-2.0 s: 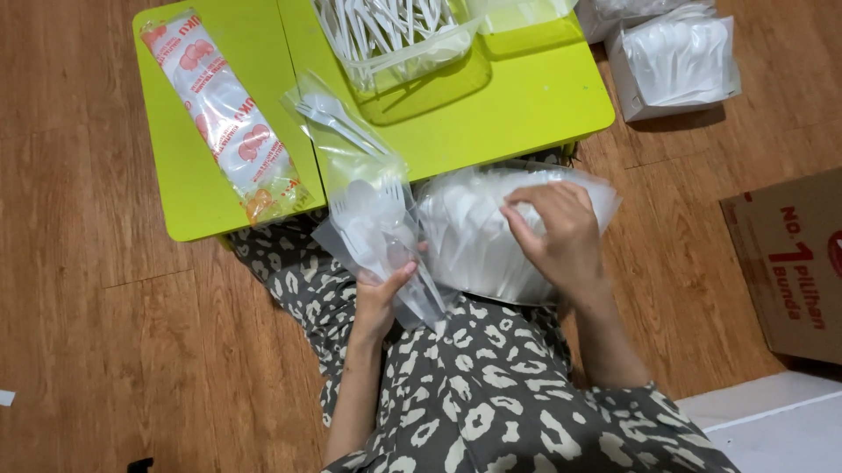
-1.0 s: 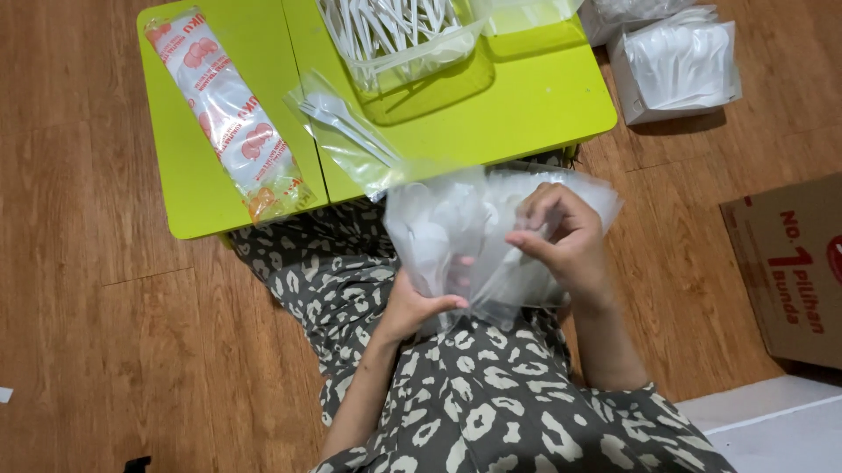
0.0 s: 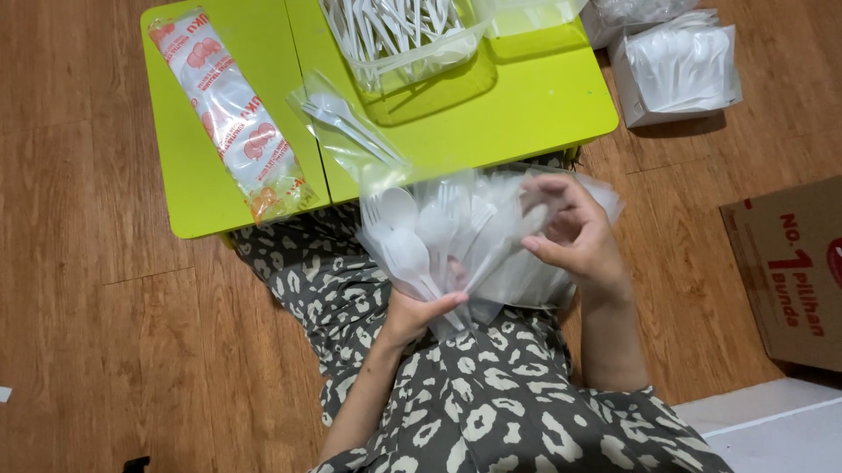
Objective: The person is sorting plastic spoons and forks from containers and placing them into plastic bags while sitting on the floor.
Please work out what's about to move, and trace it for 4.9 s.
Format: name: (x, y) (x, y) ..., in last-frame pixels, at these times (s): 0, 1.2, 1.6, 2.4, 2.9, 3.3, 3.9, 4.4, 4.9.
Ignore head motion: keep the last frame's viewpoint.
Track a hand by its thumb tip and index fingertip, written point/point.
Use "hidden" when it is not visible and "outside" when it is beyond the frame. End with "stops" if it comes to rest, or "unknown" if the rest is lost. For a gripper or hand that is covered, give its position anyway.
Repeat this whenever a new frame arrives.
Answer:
bunch of bagged white plastic cutlery: (421, 246) (403, 235) (410, 235) (434, 248) (427, 249) (440, 250) (456, 259) (462, 272) (447, 248)
clear packet of white plastic cutlery: hidden hidden hidden (579, 236) (567, 258) (565, 256) hidden hidden hidden
clear packet of white plastic cutlery: hidden hidden hidden hidden hidden hidden hidden (502, 275) (599, 257)
left hand: (481, 299)/(456, 261) (451, 271)/(419, 244) (467, 283)/(428, 252) (448, 286)/(453, 261) (447, 279)/(449, 248) (449, 287)/(460, 262) (460, 295)/(475, 281) (466, 305)/(471, 295) (457, 277)/(444, 244)
right hand: (517, 240)/(528, 185) (551, 248)/(528, 218) (532, 245)/(510, 201) (629, 227)/(636, 178) (606, 260)/(592, 220) (604, 253)/(596, 230) (562, 274)/(560, 238) (515, 283)/(504, 253) (606, 270)/(614, 233)

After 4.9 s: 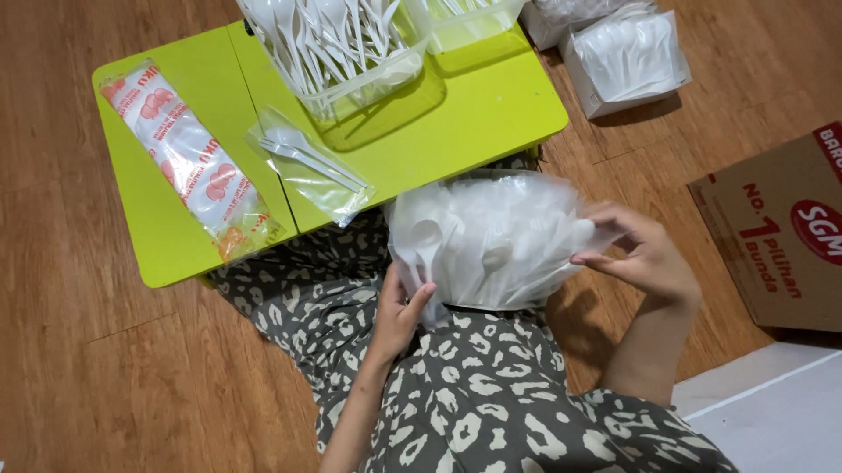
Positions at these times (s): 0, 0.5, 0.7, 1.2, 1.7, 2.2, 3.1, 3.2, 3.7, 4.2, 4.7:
bunch of bagged white plastic cutlery: (422, 260) (438, 265) (448, 264) (442, 271) (469, 250) (475, 245) (458, 247) (460, 239) (456, 239) hidden hidden
clear packet of white plastic cutlery: (562, 250) (535, 254) (541, 248) (551, 236) (551, 236) (551, 236) (551, 236) (551, 236) (551, 236) (551, 236) hidden
clear packet with white spoon and fork: hidden (576, 263) (576, 263) (576, 263) (582, 253) (595, 219) (646, 192) (644, 194) (647, 194) (711, 242) (536, 288)
left hand: (436, 287)/(420, 256) (446, 285)/(434, 285) (450, 288)/(439, 287) (454, 268)/(462, 253) (460, 265)/(456, 260) (465, 260)/(457, 248) (463, 279)/(458, 270) (481, 265)/(467, 251) (462, 290)/(471, 282) (443, 281)/(440, 263) (502, 323)/(504, 291)
right hand: (577, 261)/(578, 224) (558, 245)/(559, 201) (559, 246)/(553, 214) (594, 213)/(618, 191) (567, 269)/(589, 241) (596, 244)/(604, 231) (694, 202)/(673, 207) (692, 204)/(671, 208) (699, 203)/(676, 208) outside/(821, 254) (596, 239)/(547, 204)

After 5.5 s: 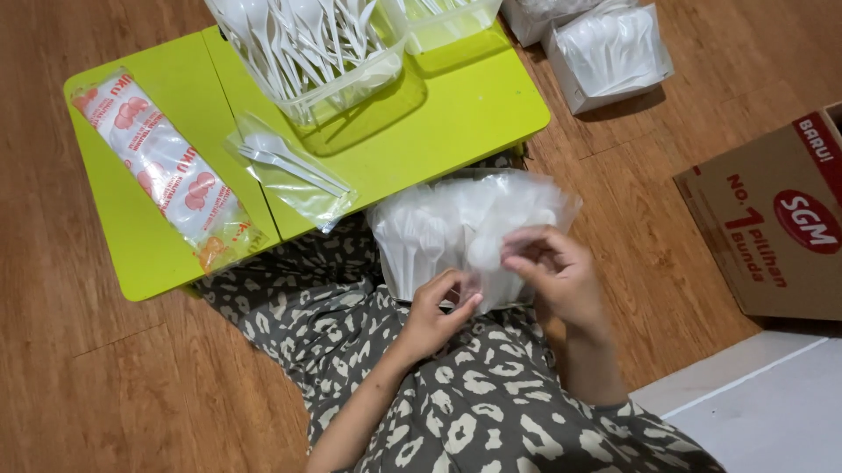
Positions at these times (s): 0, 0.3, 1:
clear packet with white spoon and fork: (484, 256) (502, 267) (484, 266)
right hand: (503, 265)/(506, 238) (535, 247)/(531, 231) (495, 298)/(493, 247)

